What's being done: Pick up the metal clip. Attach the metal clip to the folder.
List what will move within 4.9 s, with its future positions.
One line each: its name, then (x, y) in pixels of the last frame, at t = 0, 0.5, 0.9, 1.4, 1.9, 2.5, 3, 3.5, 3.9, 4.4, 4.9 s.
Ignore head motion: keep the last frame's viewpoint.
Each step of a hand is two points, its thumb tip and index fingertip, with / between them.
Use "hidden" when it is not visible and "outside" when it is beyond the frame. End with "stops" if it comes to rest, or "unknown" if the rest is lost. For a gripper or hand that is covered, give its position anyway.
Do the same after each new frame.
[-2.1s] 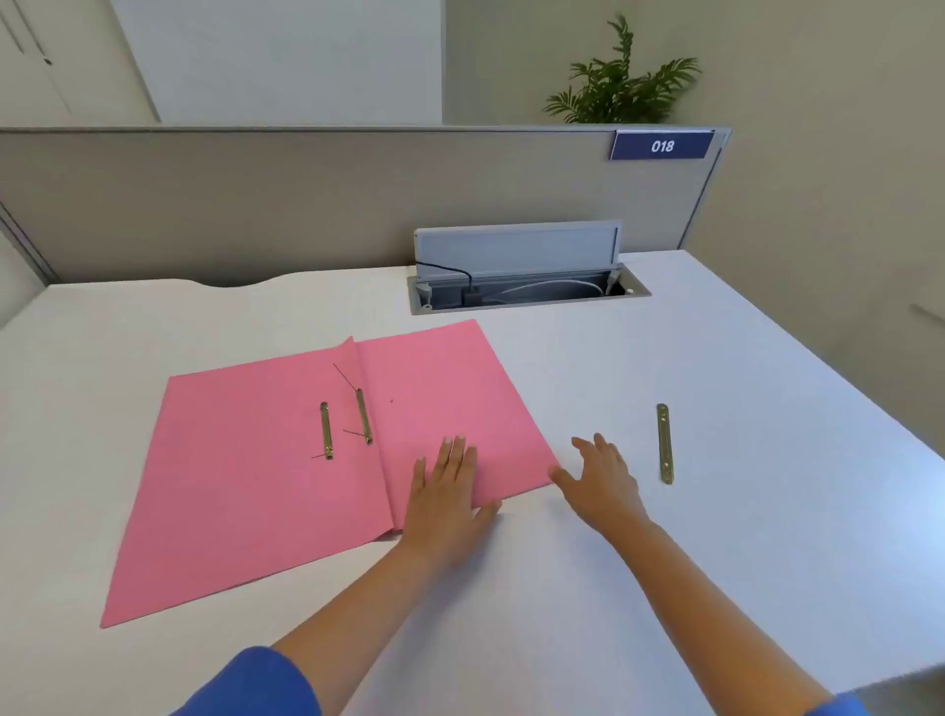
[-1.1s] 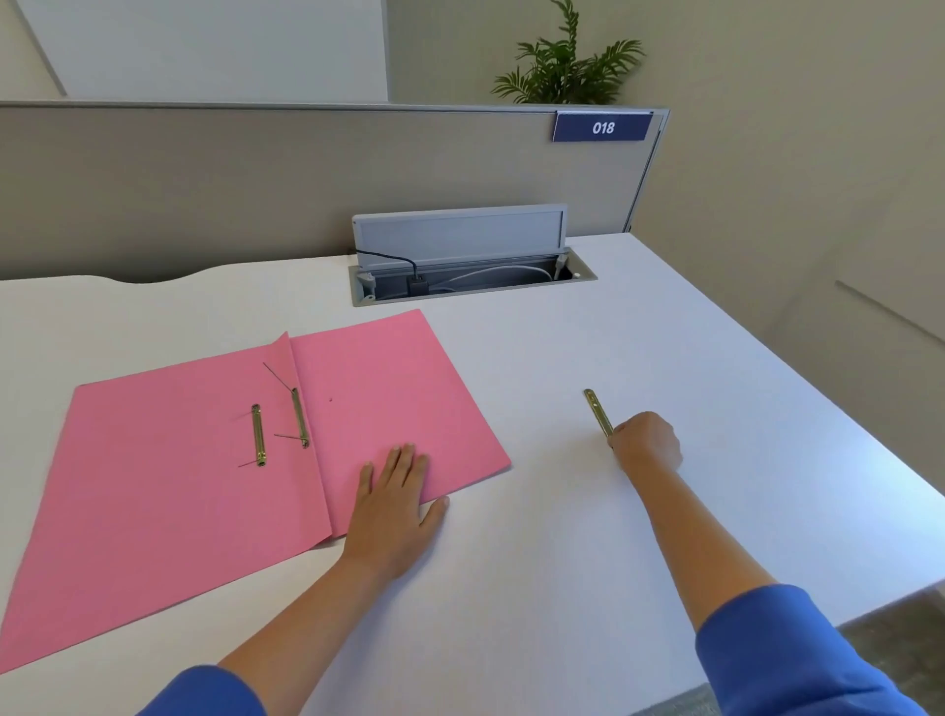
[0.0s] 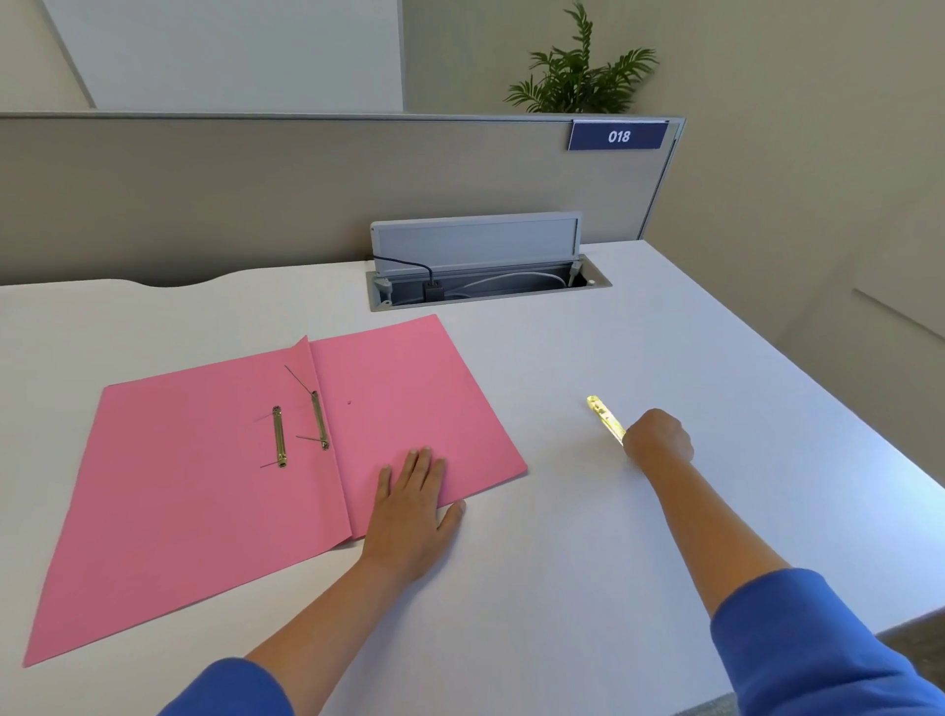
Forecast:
gold metal clip bar: (613, 425) (544, 397) (483, 424) (457, 464) (488, 476) (411, 430) (395, 430) (395, 432) (394, 435) (389, 442) (378, 445)
left hand: (457, 495)/(439, 451) (464, 504)/(447, 459) (483, 514)/(473, 477) (309, 434)/(318, 439) (362, 460)/(382, 476) (363, 433)/(372, 405) (375, 443)/(390, 420) (389, 437)/(398, 416) (392, 442)/(402, 423) (381, 442)/(390, 437) (378, 454)/(381, 440)
right hand: (642, 447)/(637, 446) (545, 411)/(548, 410) (490, 437)/(488, 438) (466, 473)/(467, 476) (495, 486)/(496, 487) (415, 440)/(413, 441) (400, 440)/(399, 438) (401, 444)/(400, 442) (399, 447)/(399, 443) (392, 450)/(392, 450) (410, 490)/(385, 486)

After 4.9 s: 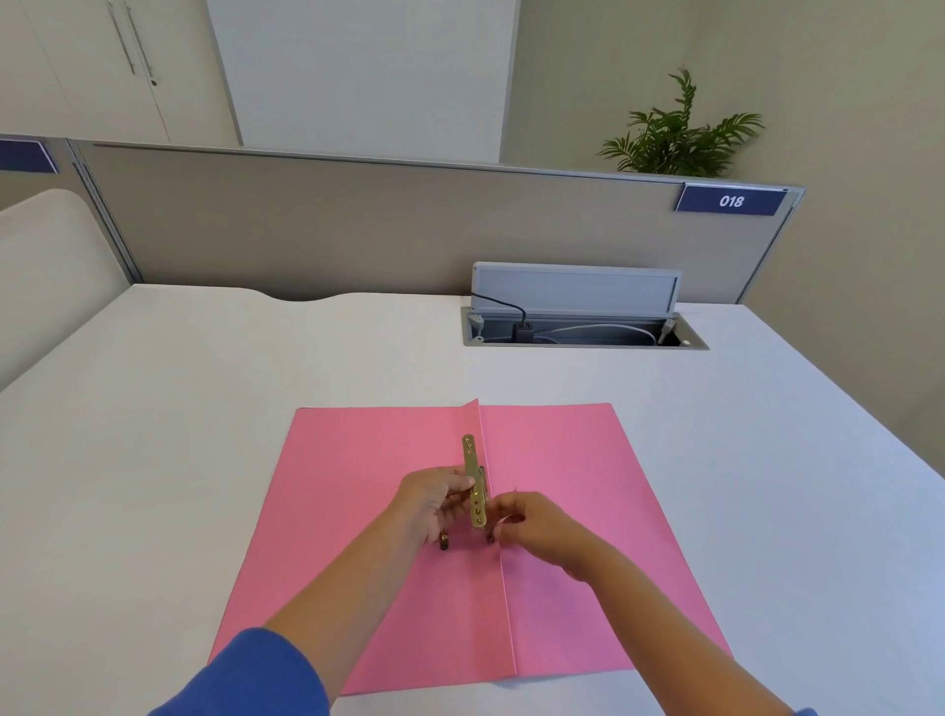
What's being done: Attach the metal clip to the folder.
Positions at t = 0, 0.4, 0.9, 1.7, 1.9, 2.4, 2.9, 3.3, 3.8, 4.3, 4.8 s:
gold metal clip bar: (474, 481) (475, 479) (478, 490) (485, 500) (484, 500) (488, 508) stops
left hand: (471, 490)/(477, 478) (469, 489)/(476, 478) (472, 498)/(478, 483) (480, 500)/(475, 487) (472, 492)/(471, 471) (476, 502)/(488, 493) (485, 530)/(489, 490) stops
right hand: (499, 533)/(473, 524) (476, 515)/(474, 523) (484, 514)/(476, 519) (487, 506)/(507, 523) (490, 500)/(505, 520) (502, 515)/(510, 523) (500, 521)/(512, 514) (483, 467)/(480, 449) (489, 463)/(490, 460) (487, 459)/(483, 459) (480, 449)/(480, 450)

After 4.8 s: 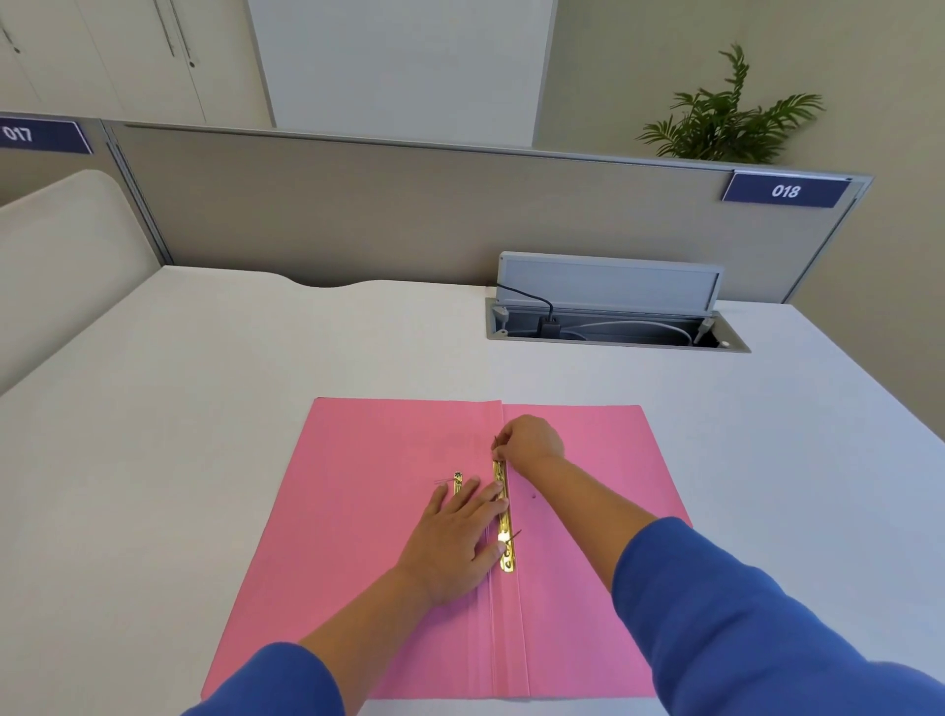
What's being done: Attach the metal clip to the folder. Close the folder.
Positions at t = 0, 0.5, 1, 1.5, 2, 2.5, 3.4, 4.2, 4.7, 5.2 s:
pink paper folder: (481, 530) (481, 530) (481, 530) (481, 530) (481, 530) (481, 530) (481, 530) (470, 520) (558, 513) (591, 510)
left hand: (502, 539)/(505, 497) (500, 538)/(505, 495) (500, 534)/(506, 494) (503, 534)/(505, 494) (494, 534)/(505, 495) (502, 538)/(505, 493) (340, 494)/(301, 487) (314, 395)/(298, 407) (505, 404)/(534, 444) (500, 515)/(493, 523)
right hand: (499, 449)/(498, 450) (501, 464)/(515, 463) (512, 549)/(505, 548) (531, 561)/(509, 553) (498, 553)/(487, 549) (513, 595)/(517, 566) (527, 593)/(555, 521) (520, 576)/(550, 507) (638, 446)/(582, 459) (697, 526)/(677, 533)

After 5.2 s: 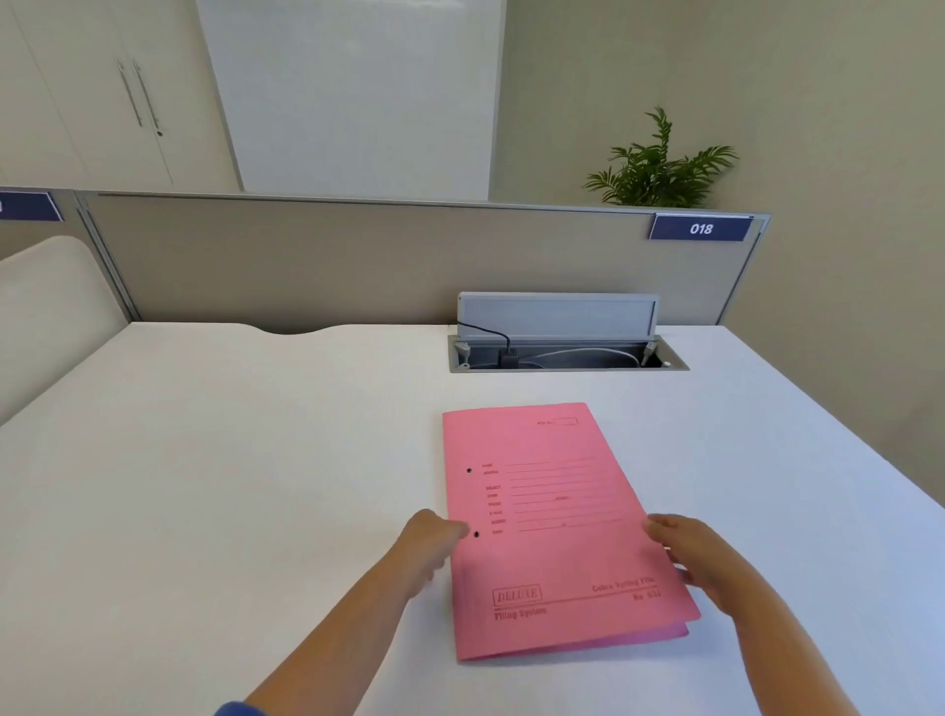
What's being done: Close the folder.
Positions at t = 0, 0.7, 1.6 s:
pink paper folder: (549, 520) (527, 518) (434, 439)
left hand: (465, 531)/(458, 538) (426, 543)/(435, 539) (346, 467)/(347, 462)
right hand: (644, 525)/(629, 535) (633, 559)/(618, 565) (520, 458)/(520, 454)

